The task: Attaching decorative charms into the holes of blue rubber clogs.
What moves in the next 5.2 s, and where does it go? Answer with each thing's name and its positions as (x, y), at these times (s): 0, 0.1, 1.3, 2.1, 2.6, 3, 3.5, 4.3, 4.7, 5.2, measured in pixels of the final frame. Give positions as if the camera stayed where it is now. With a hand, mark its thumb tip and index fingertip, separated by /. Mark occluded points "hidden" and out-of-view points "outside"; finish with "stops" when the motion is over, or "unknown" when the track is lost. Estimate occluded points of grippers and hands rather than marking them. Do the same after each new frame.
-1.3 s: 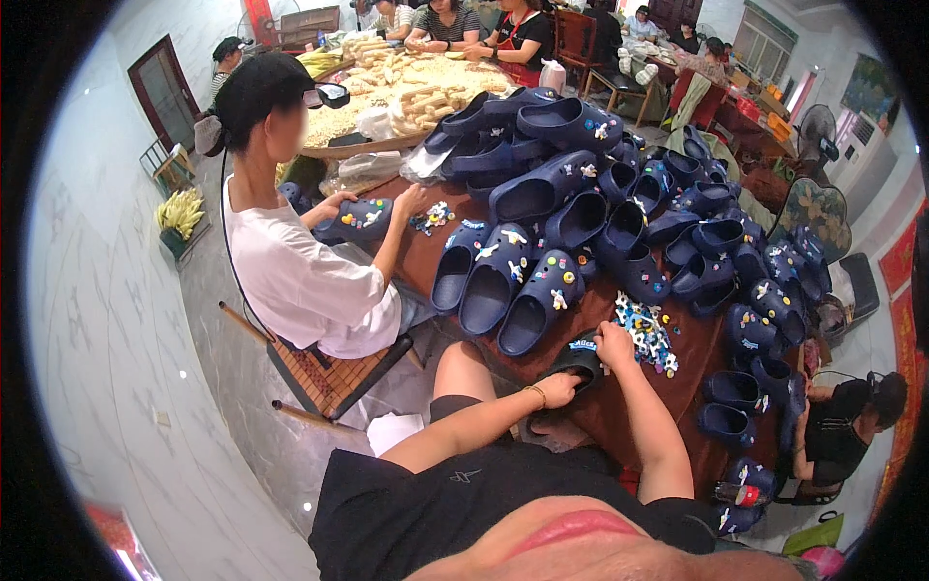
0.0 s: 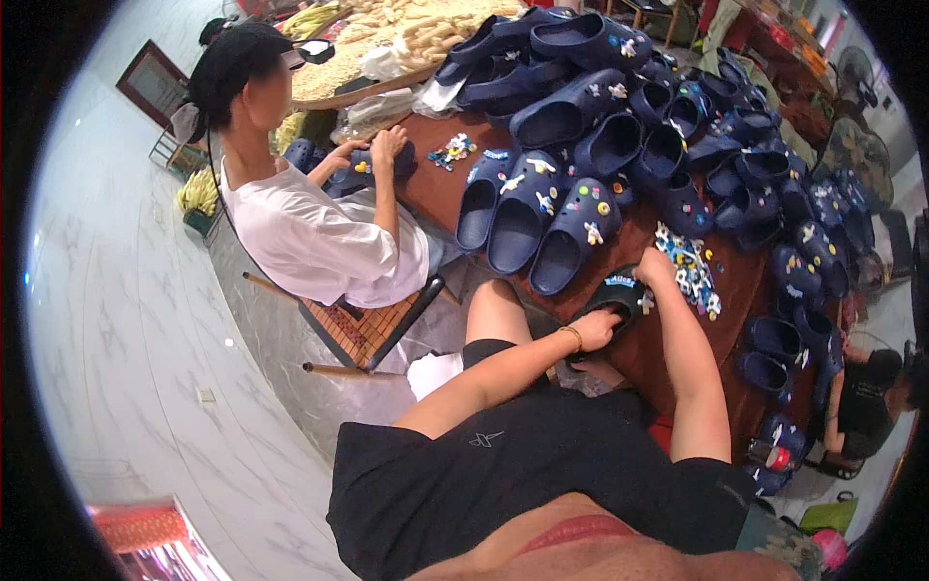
black rubber clog with charms: (615, 301) (613, 297) (616, 295) (560, 162) (553, 174) stops
navy blue rubber clog: (761, 167) (761, 167) (761, 167) (761, 167) (761, 167) (761, 167) (761, 167) (763, 159) (755, 183) (668, 319)
left hand: (612, 331)/(621, 321) (610, 330)/(620, 319) (595, 345)/(601, 326) (562, 220)/(542, 181) (603, 317)/(614, 302) (603, 316)/(609, 302) (594, 323)/(605, 306) (599, 333)/(611, 312) (605, 322)/(614, 306) (620, 300)/(615, 281)
right hand: (639, 277)/(648, 266) (634, 276)/(645, 266) (691, 332)/(703, 326) (684, 336)/(697, 331) (699, 339)/(706, 337) (720, 294)/(726, 291) (740, 205)/(752, 189) (746, 195)/(756, 184) (742, 221)/(752, 209) (643, 359)/(647, 349)

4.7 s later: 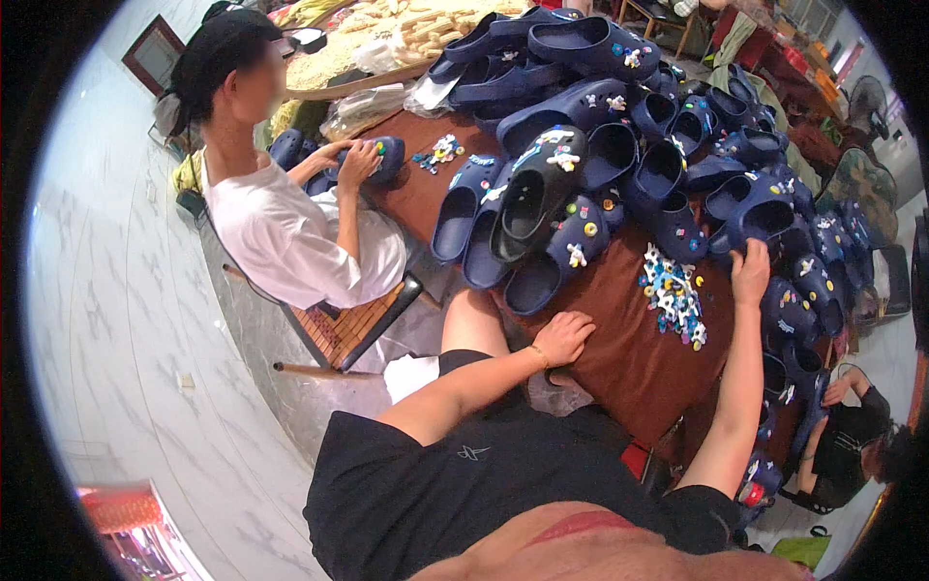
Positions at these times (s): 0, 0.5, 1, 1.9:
navy blue rubber clog: (756, 221) (633, 394) (617, 399) (610, 334)
left hand: (583, 344)/(593, 328) (599, 325)/(596, 304) (589, 355)/(598, 343) (578, 347)/(580, 345)
right hand: (739, 253)/(750, 243) (616, 389)/(621, 380) (618, 374)/(622, 368) (659, 322)/(664, 326)

